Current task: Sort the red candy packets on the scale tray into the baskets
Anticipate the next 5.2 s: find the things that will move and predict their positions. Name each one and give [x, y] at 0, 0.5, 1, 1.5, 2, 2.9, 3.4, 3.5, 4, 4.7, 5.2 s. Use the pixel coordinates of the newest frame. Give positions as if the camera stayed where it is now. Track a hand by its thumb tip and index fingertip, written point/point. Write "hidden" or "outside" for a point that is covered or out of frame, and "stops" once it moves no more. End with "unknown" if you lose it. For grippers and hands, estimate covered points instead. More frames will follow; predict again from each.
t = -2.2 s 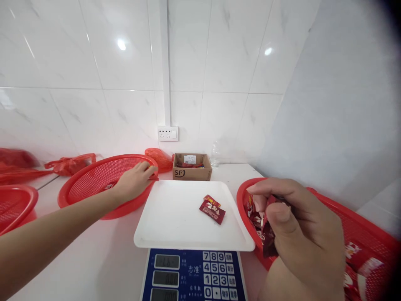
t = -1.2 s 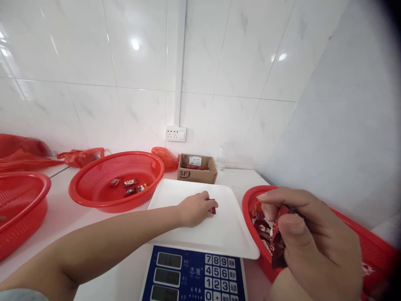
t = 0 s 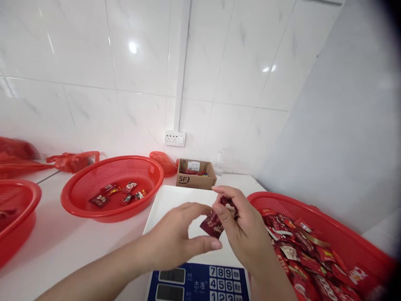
dark red candy packet with white lettering: [213, 224] [203, 201] [197, 211] [198, 212] [198, 211] [196, 209] [195, 210] [196, 209] [194, 205] [196, 207] [195, 203]
dark red candy packet with white lettering: [228, 206] [220, 211] [216, 221] [217, 222] [219, 220] [220, 220] [219, 220] [219, 220] [220, 219] [224, 220] [221, 215]
left hand: [218, 238]/[215, 218] [202, 200]/[202, 210] [200, 200]/[202, 209] [200, 207]/[198, 209] [192, 212]/[188, 211] [193, 214]/[182, 218] [201, 213]/[200, 202] [204, 214]/[204, 210] [200, 206]/[205, 205] [187, 193]/[191, 187] [190, 192]/[192, 184]
right hand: [216, 200]/[212, 191] [213, 193]/[209, 203] [204, 206]/[204, 220] [205, 209]/[203, 221] [205, 209]/[204, 221] [206, 210]/[205, 222] [205, 210]/[204, 223] [206, 209]/[205, 223] [207, 205]/[209, 224] [211, 206]/[213, 225] [210, 201]/[210, 216]

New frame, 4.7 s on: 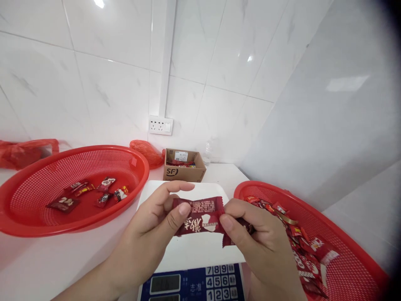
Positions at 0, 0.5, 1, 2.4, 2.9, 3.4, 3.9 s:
dark red candy packet with white lettering: [199, 216] [195, 206] [186, 207] [191, 206] [187, 207] [188, 205] [183, 200]
dark red candy packet with white lettering: hidden [228, 223] [225, 195] [209, 233] [192, 229] [195, 233] [196, 223]
left hand: [189, 200]/[192, 190] [190, 196]/[190, 184] [181, 204]/[190, 201] [199, 210]/[193, 227] [178, 207]/[181, 211] [184, 242]/[196, 237] [187, 235]/[199, 218]
right hand: [218, 213]/[222, 237] [212, 203]/[213, 221] [217, 192]/[210, 177] [207, 220]/[205, 233] [194, 220]/[192, 229] [198, 221]/[191, 218] [195, 227]/[187, 220]

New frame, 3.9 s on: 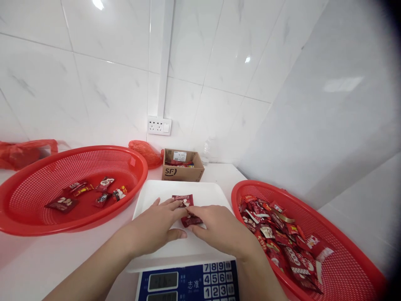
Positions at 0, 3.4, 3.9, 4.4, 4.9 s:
left hand: [184, 233]/[196, 217] [127, 175]/[144, 163] [132, 178]/[149, 167] [143, 181]/[156, 171] [165, 188]/[172, 181]
right hand: [193, 225]/[184, 219] [250, 234]/[248, 222] [247, 227]/[244, 224] unknown

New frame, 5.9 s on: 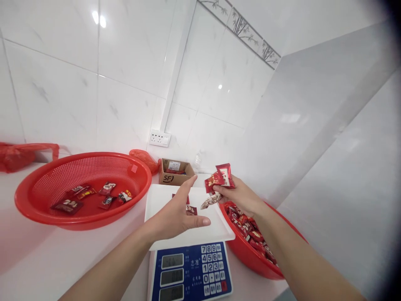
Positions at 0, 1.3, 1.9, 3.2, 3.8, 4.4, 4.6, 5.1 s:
red candy packet with white label: [225, 176] [218, 183] [224, 186] [182, 215] [178, 211] hidden hidden hidden
shiny red and gold candy packet: [212, 181] [184, 168] [185, 168] [187, 168] [189, 170] [200, 188] [200, 190] [228, 184]
red patterned candy packet with white ends: hidden [191, 180] [192, 178] [193, 180] [195, 181] [197, 184] [198, 185] [199, 188]
maroon and cream candy packet: [211, 201] [172, 199] [177, 196] [176, 197] [177, 197] [189, 203] [189, 203] [188, 207]
left hand: [211, 218]/[195, 176] [185, 172]/[179, 168] [186, 173]/[180, 169] [185, 173]/[182, 169] [187, 174]/[184, 170] [204, 193]/[197, 185] [205, 195]/[197, 186] [199, 189]/[193, 183]
right hand: [211, 186]/[211, 181] [220, 181]/[199, 176] [233, 180]/[214, 184] [183, 222]/[174, 222] [179, 218]/[169, 216] [207, 192]/[205, 184] [208, 189]/[208, 193] [233, 179]/[234, 179]

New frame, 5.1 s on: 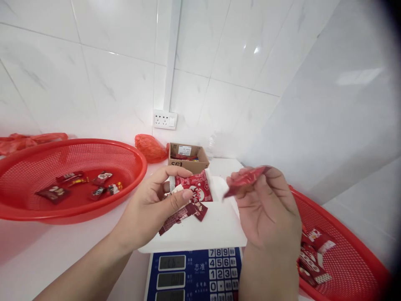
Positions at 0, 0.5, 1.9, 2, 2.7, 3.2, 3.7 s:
shiny red and gold candy packet: [246, 181] [230, 237] [224, 237] [225, 239] [230, 235] [219, 215] [222, 224]
red patterned candy packet with white ends: [195, 187] [196, 196] [200, 196] [200, 198] [204, 206] [189, 220] [189, 220]
maroon and cream candy packet: [176, 215] [177, 221] [178, 225] [177, 226] [172, 211] [155, 202] [152, 209]
left hand: [195, 188]/[189, 179] [195, 194]/[193, 182] [197, 187]/[196, 199] [199, 190]/[194, 200] [187, 179]/[178, 175] [162, 162]/[162, 156] [160, 164]/[161, 158]
right hand: [255, 172]/[257, 173] [207, 197]/[198, 191] [204, 199]/[191, 192] [204, 202]/[193, 199] [205, 195]/[211, 213] [201, 194]/[200, 198] [204, 203]/[199, 202]

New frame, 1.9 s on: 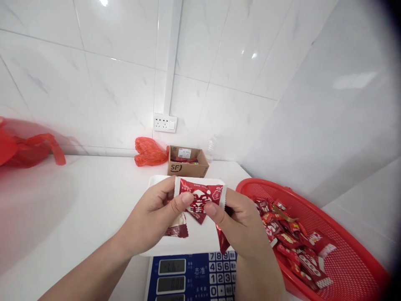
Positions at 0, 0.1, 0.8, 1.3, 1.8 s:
shiny red and gold candy packet: [223, 239] [224, 241] [229, 237] [219, 217] [222, 227]
red patterned candy packet with white ends: [200, 198] [199, 201] [204, 209] [189, 223] [189, 223]
maroon and cream candy packet: [178, 227] [177, 228] [172, 213] [155, 204] [152, 211]
left hand: [197, 190]/[196, 201] [198, 192]/[193, 202] [187, 181]/[178, 178] [163, 165]/[162, 159] [160, 167]/[162, 161]
right hand: [203, 201]/[190, 194] [203, 204]/[193, 201] [205, 198]/[211, 215] [201, 196]/[200, 201] [204, 205]/[199, 204]

